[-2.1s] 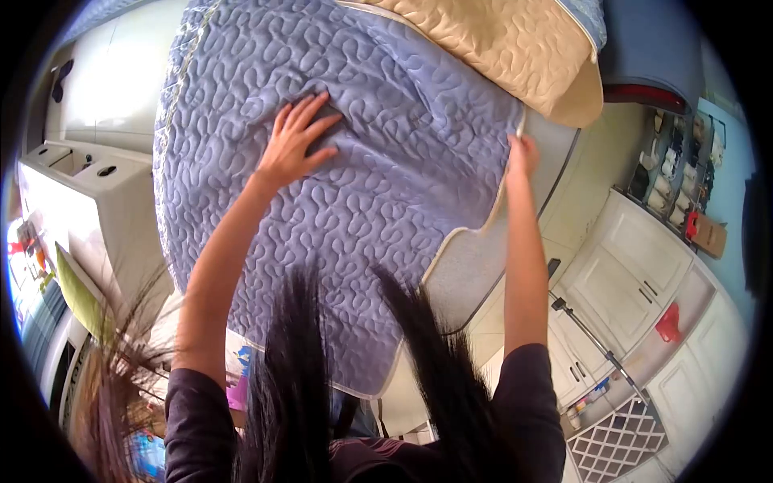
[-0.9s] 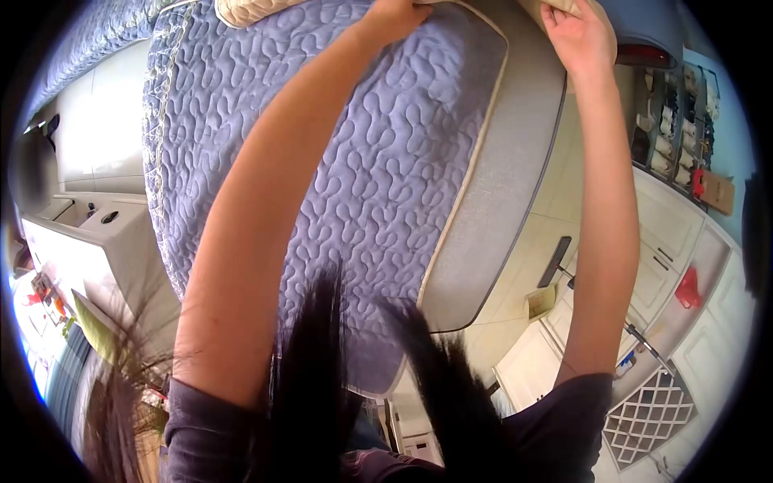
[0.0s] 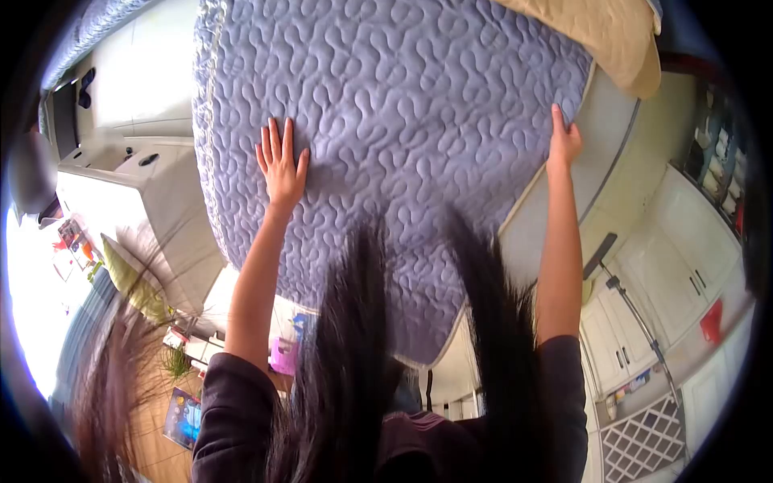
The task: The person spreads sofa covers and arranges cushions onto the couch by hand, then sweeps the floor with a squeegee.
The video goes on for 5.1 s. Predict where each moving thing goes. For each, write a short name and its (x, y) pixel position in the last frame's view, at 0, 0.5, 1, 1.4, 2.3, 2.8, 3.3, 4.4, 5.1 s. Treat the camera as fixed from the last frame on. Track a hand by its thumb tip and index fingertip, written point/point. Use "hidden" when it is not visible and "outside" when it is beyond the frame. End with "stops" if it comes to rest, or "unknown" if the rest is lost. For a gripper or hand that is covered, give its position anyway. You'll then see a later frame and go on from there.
purple quilted sofa cover with lace trim: (380, 133) (379, 149) (384, 137) (381, 118) (346, 129) (371, 118) (382, 133) (392, 124) (392, 124)
left hand: (308, 150)/(291, 123) (349, 323)/(345, 290) (355, 317)/(361, 307) (308, 298)/(307, 285) (217, 274)/(223, 268) (226, 267)/(201, 248) (273, 195)/(250, 152) (222, 304)/(223, 298) (125, 237)/(128, 232)
right hand: (557, 110)/(555, 124) (431, 317)/(432, 310) (467, 315)/(475, 307) (436, 299)/(455, 282) (295, 232)/(301, 197) (312, 224)/(324, 194) (359, 164)/(383, 125) (326, 310)/(329, 306) (252, 318)/(256, 316)

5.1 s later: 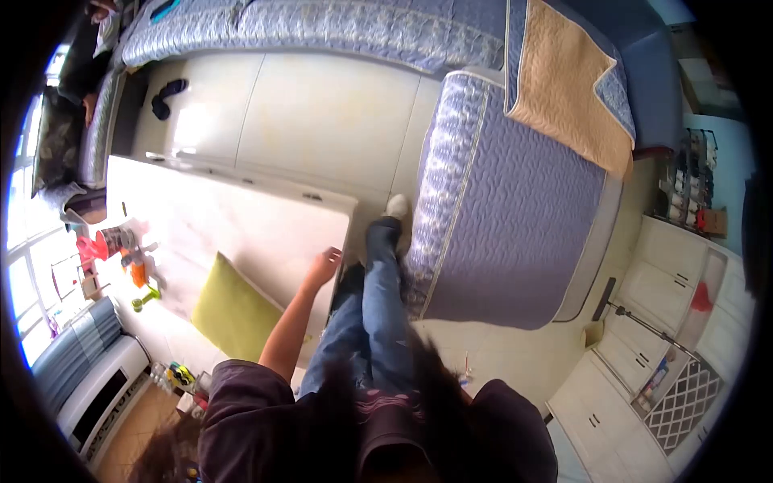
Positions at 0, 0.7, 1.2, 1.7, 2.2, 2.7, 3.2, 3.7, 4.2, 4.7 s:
purple quilted sofa cover with lace trim: (513, 205) (513, 205) (519, 229) (489, 210) (513, 204) (490, 213) (462, 203) (461, 208) (470, 194) (496, 204)
left hand: (340, 257)/(339, 254) (466, 96)/(469, 96) (485, 75)/(484, 73) (485, 62)/(481, 65) (460, 51)/(459, 49) (501, 83)/(510, 82) (496, 137)/(518, 132) (491, 144)/(515, 145) (480, 111)/(484, 91) (477, 85)/(479, 65)
right hand: (416, 354)/(414, 354) (488, 116)/(490, 115) (509, 87)/(518, 96) (531, 83)/(532, 89) (509, 74)/(517, 72) (480, 194)/(484, 203) (472, 287)/(463, 312) (463, 311)/(457, 312) (468, 276)/(483, 284) (512, 150)/(529, 158)

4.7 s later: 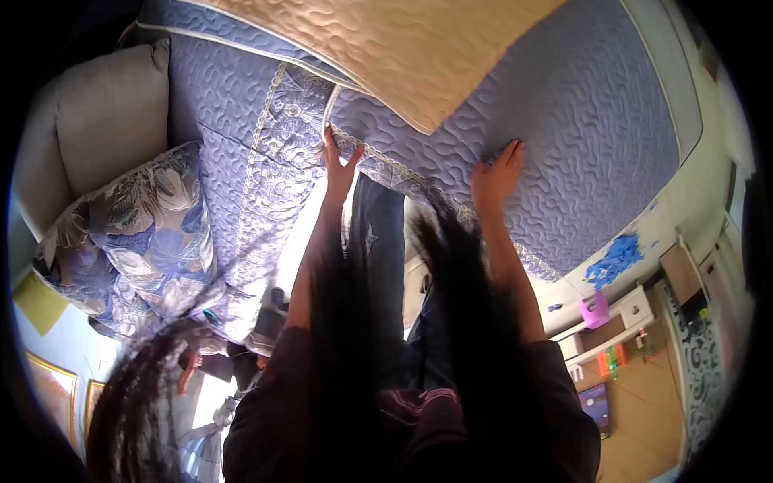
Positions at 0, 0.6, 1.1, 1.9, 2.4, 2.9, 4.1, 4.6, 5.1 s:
purple quilted sofa cover with lace trim: (537, 139) (513, 238) stops
purple quilted sofa cover with tan backing: (399, 42) outside outside (622, 157) (626, 174) (693, 285) (691, 185) (697, 197) (544, 44)
left hand: (364, 150)/(327, 128) (270, 37)/(267, 35) outside (577, 279)/(581, 268) (587, 190)/(576, 169) (678, 269)/(683, 262) (602, 286)/(596, 289) (596, 310)/(596, 315) (639, 284)/(637, 281)
right hand: (490, 164)/(517, 143) (364, 65)/(360, 37) (443, 67)/(499, 46) (589, 273)/(596, 272) (620, 265)/(617, 270) (600, 296)/(601, 291) (711, 142)/(706, 138) (725, 162)/(724, 162) (698, 226)/(695, 223)

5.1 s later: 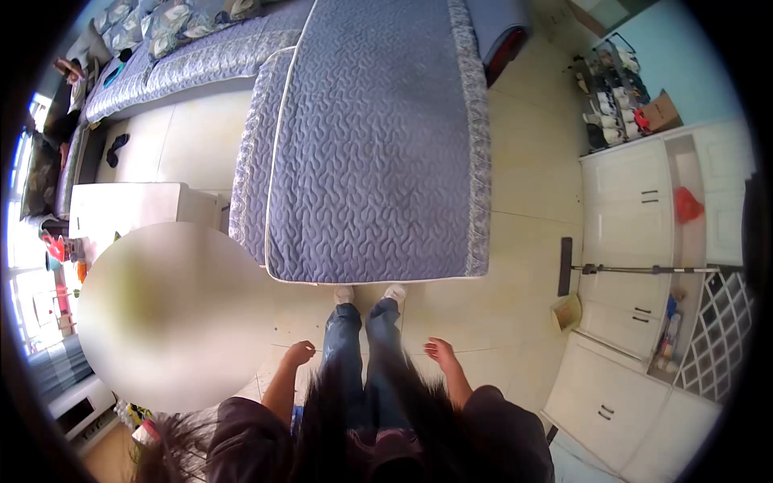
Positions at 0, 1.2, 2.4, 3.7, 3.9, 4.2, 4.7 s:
large leaf-patterned back cushion: (193, 21) (193, 21) (193, 21) (193, 21) (193, 21) outside outside
left hand: (313, 351)/(312, 350) (462, 358)/(460, 353) (190, 355)/(194, 352) (148, 38)/(151, 38) (156, 65)/(157, 68) (150, 20)/(144, 19) outside/(141, 3)
right hand: (433, 340)/(430, 339) (547, 301)/(542, 302) (270, 267)/(273, 270) (245, 47)/(246, 50) (227, 2)/(229, 5) outside outside

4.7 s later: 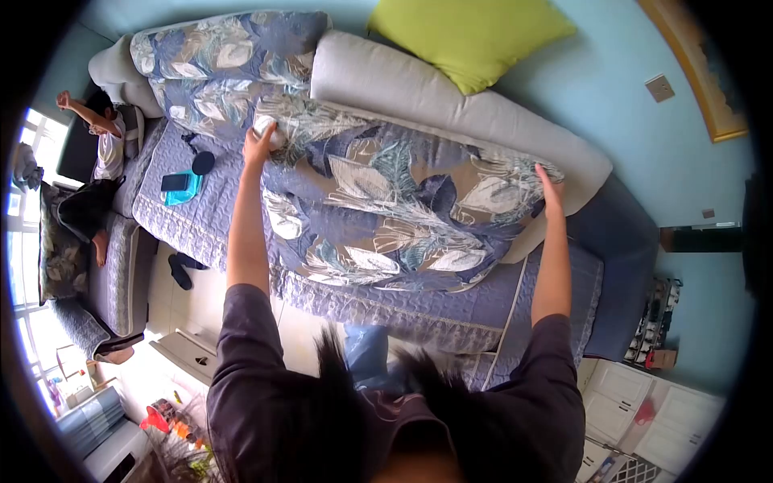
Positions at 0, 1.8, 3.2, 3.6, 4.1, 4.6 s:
large leaf-patterned back cushion: (396, 193) (617, 253) stops
left hand: (272, 126)/(257, 133) (580, 283)/(577, 274) (398, 458)/(397, 454) (470, 436)/(474, 432) outside outside
right hand: (540, 166)/(554, 165) (631, 327)/(633, 320) (397, 372)/(397, 368) (375, 395)/(374, 390) (359, 430)/(356, 425) (314, 448)/(308, 446)

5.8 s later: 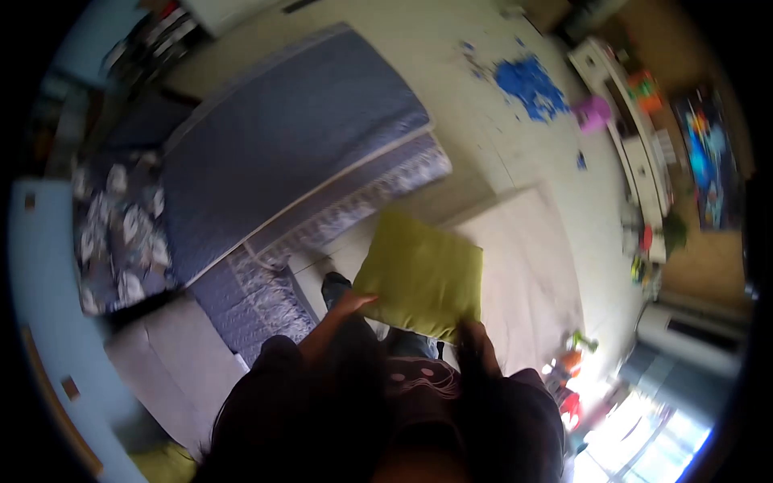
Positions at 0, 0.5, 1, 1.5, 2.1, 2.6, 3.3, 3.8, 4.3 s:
green square throw pillow: (419, 275) (227, 237) (147, 244) (165, 230) stops
left hand: (373, 300)/(371, 295) (216, 320)/(214, 315) (163, 325)/(156, 327) (246, 286)/(249, 282) (376, 180)/(376, 180) (414, 147)/(409, 148) outside (357, 13)/(358, 15) unknown
right hand: (457, 328)/(458, 326) (267, 240)/(262, 229) (159, 217)/(151, 205) (302, 253)/(308, 252) (454, 294)/(451, 298) (491, 261)/(488, 265) (529, 54)/(529, 57) outside unknown

